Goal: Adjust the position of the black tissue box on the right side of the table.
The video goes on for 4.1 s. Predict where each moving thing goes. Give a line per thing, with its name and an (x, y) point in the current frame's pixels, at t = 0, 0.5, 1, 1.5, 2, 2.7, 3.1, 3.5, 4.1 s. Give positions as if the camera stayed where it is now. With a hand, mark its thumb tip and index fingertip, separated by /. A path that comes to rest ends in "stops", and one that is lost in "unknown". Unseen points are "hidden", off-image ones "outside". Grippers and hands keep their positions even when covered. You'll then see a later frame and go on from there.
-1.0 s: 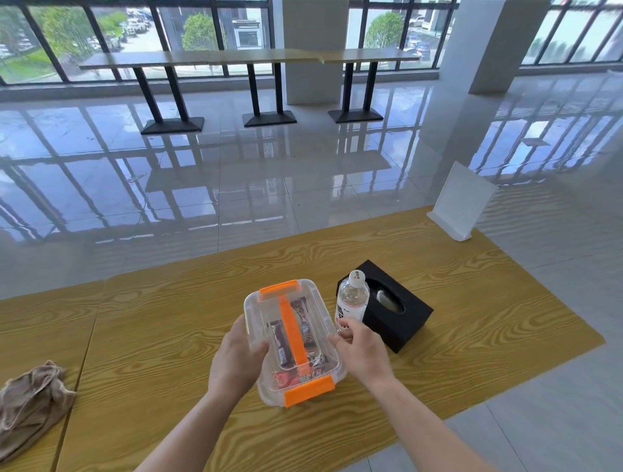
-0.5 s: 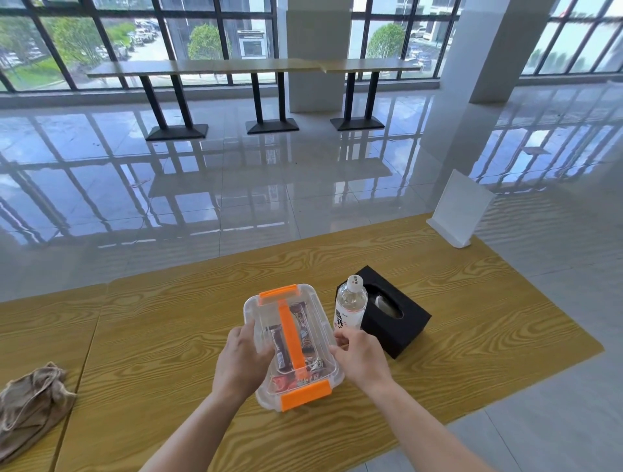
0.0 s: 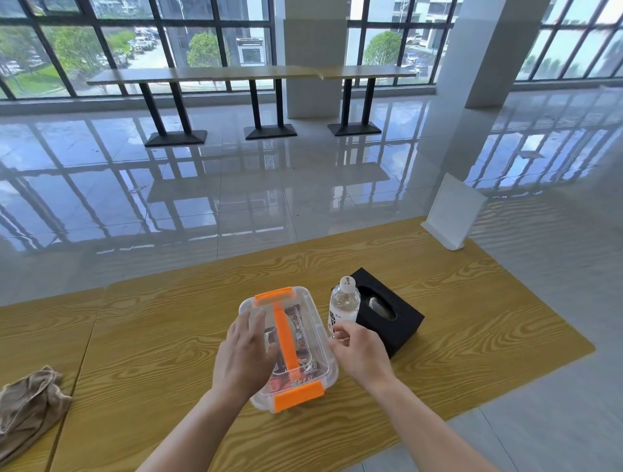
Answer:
black tissue box: (381, 308) (381, 308) (381, 308) (381, 308) (381, 303) (392, 304) (409, 300) (420, 303) (421, 302)
left hand: (275, 338)/(262, 306) (319, 326)/(310, 292) (374, 336)/(372, 306) (407, 318)/(398, 301) (414, 382)/(408, 357) (405, 324)/(393, 297) (408, 320)/(398, 297) (411, 313)/(389, 291) (404, 298)/(397, 288)
right hand: (329, 336)/(334, 321) (377, 317)/(377, 308) (410, 321)/(413, 306) (420, 315)/(421, 295) (423, 315)/(419, 306) (411, 311)/(431, 297) (432, 294)/(445, 276) (441, 300)/(455, 280) (442, 298)/(455, 294)

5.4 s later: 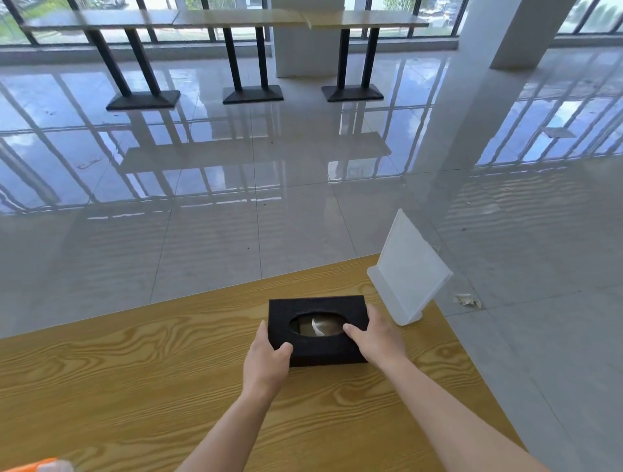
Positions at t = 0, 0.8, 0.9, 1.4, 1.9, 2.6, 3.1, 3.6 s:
black tissue box: (318, 327) (315, 323) (316, 323) (316, 317) (312, 311) (323, 306) stops
left hand: (287, 345)/(274, 322) (283, 346)/(280, 322) (284, 347)/(281, 322) (286, 344)/(284, 318) (284, 341)/(285, 309) (295, 339)/(290, 306) (298, 343)/(294, 306) (298, 343)/(297, 308)
right hand: (347, 321)/(364, 306) (352, 318)/(361, 304) (354, 317)/(359, 303) (353, 315)/(358, 302) (348, 309)/(357, 294) (358, 305)/(365, 292) stops

